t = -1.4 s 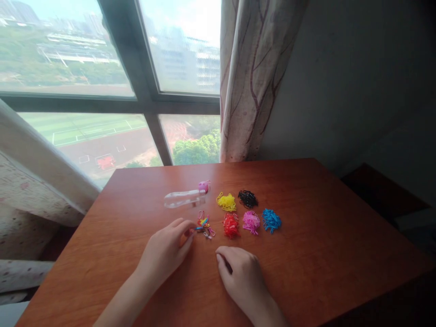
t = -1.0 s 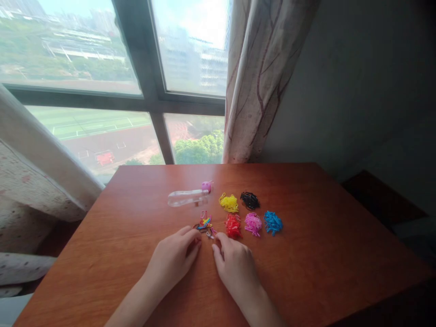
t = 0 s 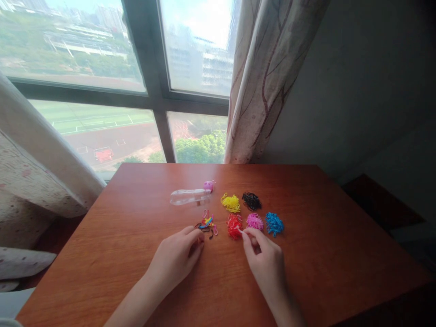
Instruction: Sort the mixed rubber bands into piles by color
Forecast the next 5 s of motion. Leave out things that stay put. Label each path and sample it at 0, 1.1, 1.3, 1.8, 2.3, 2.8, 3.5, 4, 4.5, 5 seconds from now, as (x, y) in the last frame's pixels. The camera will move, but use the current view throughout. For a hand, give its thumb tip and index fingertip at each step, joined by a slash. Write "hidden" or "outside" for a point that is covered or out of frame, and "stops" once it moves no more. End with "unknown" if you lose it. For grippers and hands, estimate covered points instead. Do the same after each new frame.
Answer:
yellow rubber band: hidden hidden hidden (207, 221) (207, 221) (208, 220) (214, 217) (226, 196) hidden hidden
left hand: (199, 242)/(202, 247) (199, 243)/(202, 247) (201, 242)/(204, 245) (205, 239)/(208, 241) (195, 232)/(196, 232) (202, 225)/(204, 222) (209, 219)/(209, 222) (222, 198)/(221, 200) (208, 212)/(207, 215) (190, 233)/(191, 235)
right hand: (247, 236)/(242, 236) (252, 238)/(246, 239) (234, 242)/(228, 245) (224, 247)/(218, 251) (223, 247)/(218, 253) (224, 247)/(218, 252) (223, 249)/(218, 254) (223, 251)/(217, 254) (223, 250)/(217, 254) (214, 246)/(215, 245)

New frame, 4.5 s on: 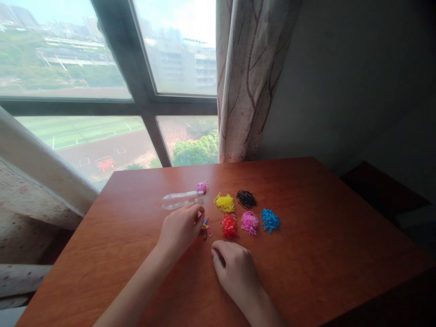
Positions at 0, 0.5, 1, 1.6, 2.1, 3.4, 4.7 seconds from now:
black rubber band: (205, 236) (205, 236) (206, 235) (215, 229) (248, 196) hidden hidden
red rubber band: hidden hidden hidden (191, 232) (191, 232) (192, 236) (205, 234)
left hand: (201, 214)/(201, 217) (184, 237)/(186, 239) (184, 239)/(187, 240) (186, 238)/(188, 240) (184, 239)/(187, 241) (188, 242)/(194, 242) (204, 236)/(205, 239)
right hand: (218, 252)/(213, 257) (210, 248)/(210, 247) (211, 241)/(209, 243) (225, 230)/(221, 235) (253, 197)/(252, 199) (214, 244)/(211, 247) (216, 256)/(212, 262)

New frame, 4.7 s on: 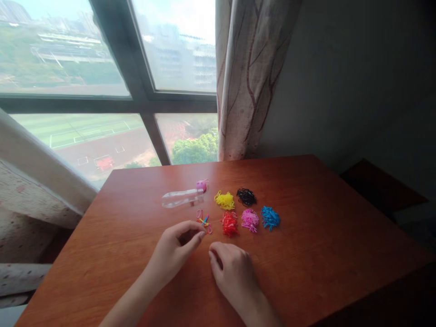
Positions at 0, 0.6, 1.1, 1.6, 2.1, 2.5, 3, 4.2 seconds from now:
red rubber band: (205, 232) (232, 222) hidden hidden hidden hidden hidden hidden
pink rubber band: (209, 230) (209, 230) (209, 230) (209, 230) (209, 231) (216, 233) (254, 225) (251, 223)
left hand: (205, 234)/(205, 237) (232, 223)/(232, 228) (222, 221)/(223, 222) (188, 228)/(189, 230) (183, 236)/(186, 236) (185, 239)/(188, 240) (188, 240)/(192, 241) (189, 241)/(192, 241)
right hand: (217, 254)/(212, 259) (217, 253)/(210, 255) (217, 254)/(211, 258) (216, 252)/(212, 257) (214, 237)/(211, 239) (221, 237)/(217, 242) (259, 226)/(256, 228) (257, 228)/(253, 228)

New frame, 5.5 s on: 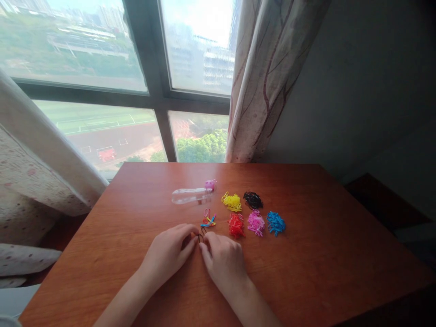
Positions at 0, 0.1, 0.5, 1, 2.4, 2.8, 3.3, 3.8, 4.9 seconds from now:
black rubber band: (200, 238) (201, 238) (205, 238) (256, 202) hidden hidden hidden hidden hidden
red rubber band: hidden hidden hidden (205, 222) (205, 220) (206, 219) (219, 214) (234, 220) hidden
left hand: (194, 239)/(199, 239) (193, 239)/(198, 239) (194, 238)/(198, 239) (193, 238)/(197, 241) (199, 221)/(204, 222) (199, 224)/(200, 224) (213, 215)/(213, 217) (230, 223)/(231, 226) (194, 232)/(197, 235)
right hand: (206, 245)/(205, 246) (206, 244)/(205, 246) (212, 243)/(209, 246) (260, 203)/(258, 204) (223, 247)/(217, 252) (223, 247)/(217, 252) (221, 251)/(217, 255) (220, 251)/(217, 257) (215, 234)/(215, 223)

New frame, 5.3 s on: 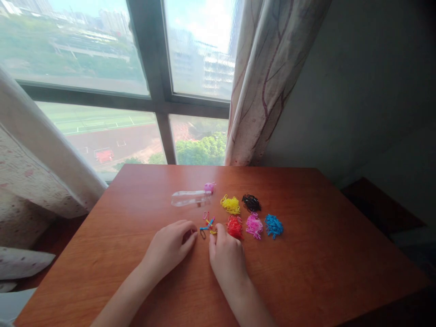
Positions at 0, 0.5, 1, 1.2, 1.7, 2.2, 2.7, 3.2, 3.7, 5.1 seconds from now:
yellow rubber band: (213, 233) (214, 233) (226, 215) (234, 202) (231, 205) hidden hidden hidden hidden hidden
red rubber band: hidden hidden hidden hidden hidden (206, 222) (206, 222) (206, 222) (206, 221) (232, 220)
left hand: (194, 234)/(196, 237) (194, 234)/(196, 237) (193, 235)/(198, 237) (193, 235)/(197, 238) (193, 235)/(197, 239) (193, 236)/(196, 238) (193, 235)/(195, 237) (198, 236)/(196, 239) (201, 225)/(205, 224) (228, 223)/(230, 227)
right hand: (216, 238)/(214, 233) (219, 239)/(215, 242) (229, 221)/(226, 222) (237, 205)/(235, 206) (234, 208)/(232, 206) (216, 243)/(213, 246) (214, 246)/(211, 250) (215, 246)/(211, 250) (215, 246)/(212, 251) (213, 250)/(211, 252)

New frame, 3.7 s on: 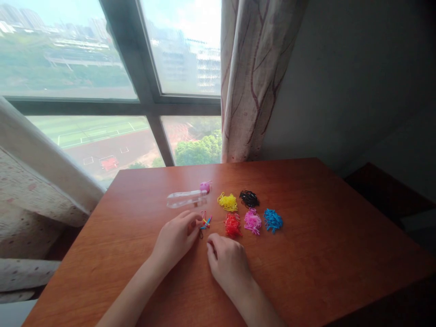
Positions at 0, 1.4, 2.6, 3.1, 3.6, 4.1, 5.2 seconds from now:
red rubber band: (204, 221) (229, 218) hidden hidden hidden hidden hidden
blue rubber band: (203, 227) (203, 227) (203, 227) (203, 227) (202, 227) (210, 228) (278, 220)
left hand: (198, 225)/(202, 224) (224, 222)/(227, 225) (191, 233)/(192, 236) stops
right hand: (214, 245)/(210, 251) (212, 250)/(210, 251) (205, 239)/(202, 239) (207, 241)/(204, 243) (208, 232)/(206, 232) (216, 232)/(212, 236) (283, 219)/(281, 221)

